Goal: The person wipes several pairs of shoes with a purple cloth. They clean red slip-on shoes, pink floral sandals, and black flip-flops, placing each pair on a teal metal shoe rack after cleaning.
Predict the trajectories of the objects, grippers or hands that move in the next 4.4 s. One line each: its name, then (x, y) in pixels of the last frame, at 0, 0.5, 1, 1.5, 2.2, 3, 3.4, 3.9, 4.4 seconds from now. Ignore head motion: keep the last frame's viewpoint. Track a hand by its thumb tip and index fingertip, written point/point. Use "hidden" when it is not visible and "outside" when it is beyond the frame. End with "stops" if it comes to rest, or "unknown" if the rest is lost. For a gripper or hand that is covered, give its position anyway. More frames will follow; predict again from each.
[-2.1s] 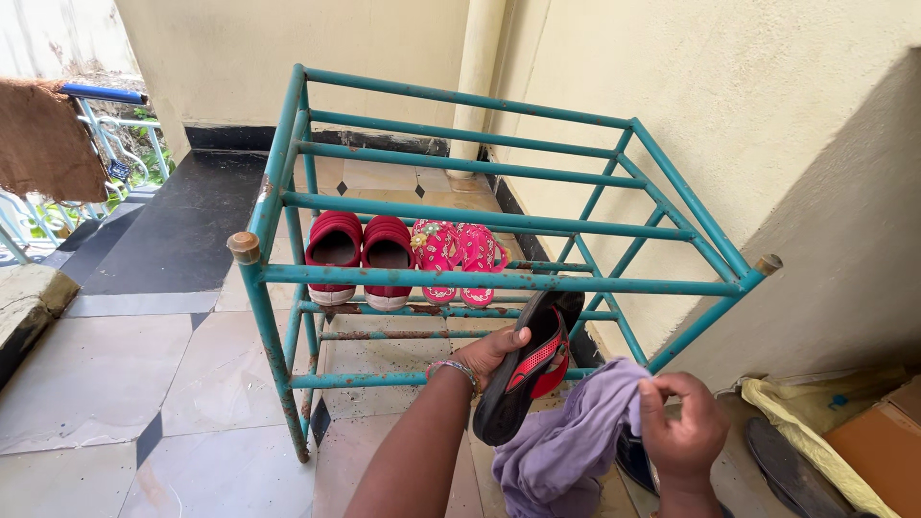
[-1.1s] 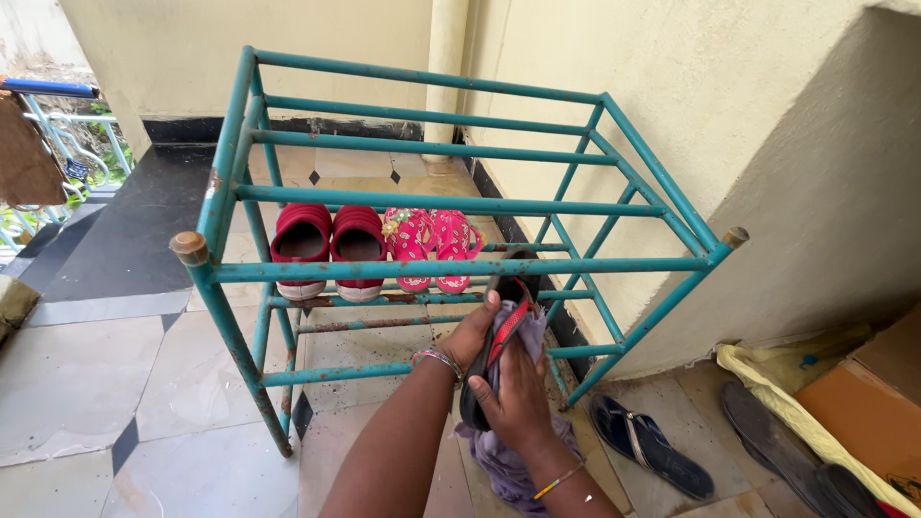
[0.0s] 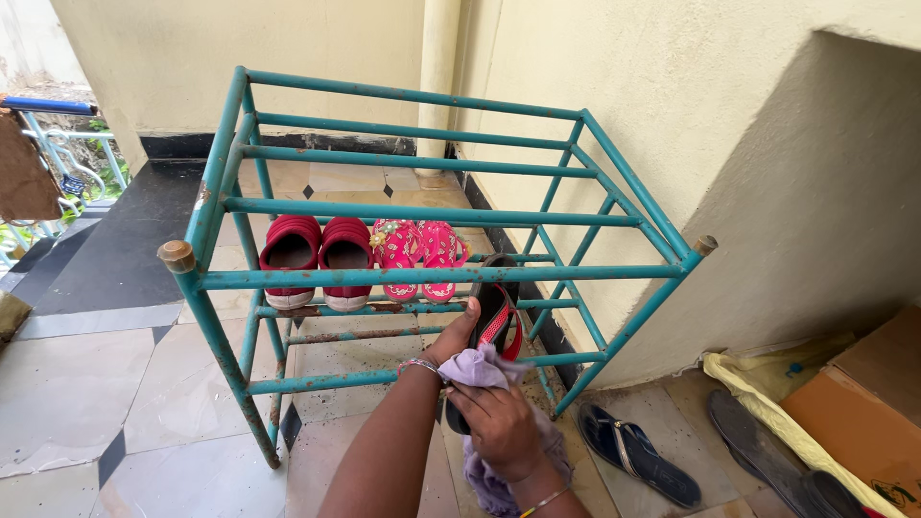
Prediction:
black flip-flop with red straps: (486, 334) (489, 358) (488, 357) (496, 370) (486, 364) (492, 365) (482, 368) (486, 374) (484, 391)
purple cloth: (489, 377) (525, 414) (513, 435) (534, 411) (522, 409) (535, 409) (511, 417) (518, 425) (515, 429)
left hand: (471, 300)/(508, 312) (496, 311)/(518, 331) (496, 311)/(514, 332) (511, 322)/(525, 346) (502, 314)/(520, 344) (496, 317)/(519, 342) (497, 313)/(516, 342) (492, 314)/(524, 327) (500, 317)/(524, 330)
right hand: (468, 403)/(452, 389) (566, 341)/(574, 312) (559, 372)/(539, 357) (544, 325)/(528, 301) (555, 339)/(547, 305) (587, 338)/(581, 325) (523, 344)/(536, 304) (527, 323)/(528, 301) (488, 363)/(503, 350)

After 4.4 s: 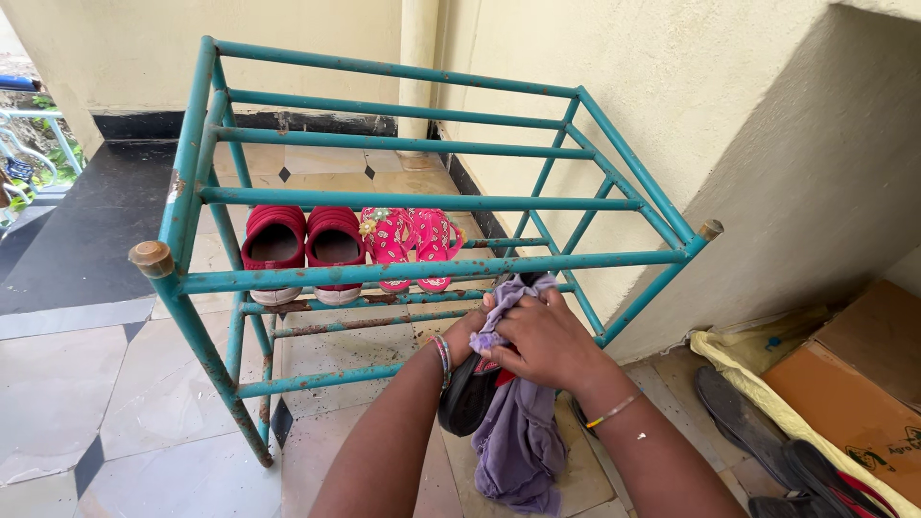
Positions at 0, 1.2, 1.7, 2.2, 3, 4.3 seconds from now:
black flip-flop with red straps: (479, 374) (494, 354) (493, 344) (481, 344) (480, 341) (481, 352)
purple cloth: (517, 417) (528, 401) (524, 403) (514, 405) (512, 398) (510, 411)
left hand: (494, 298)/(519, 310) (501, 314)/(520, 325) (489, 295)/(515, 321) (480, 286)/(516, 307) (483, 287)/(508, 312) (505, 310)/(510, 324)
right hand: (487, 351)/(502, 335) (546, 288)/(552, 263) (557, 325)/(553, 302) (521, 324)/(528, 293) (519, 328)/(526, 296) (526, 314)/(527, 283)

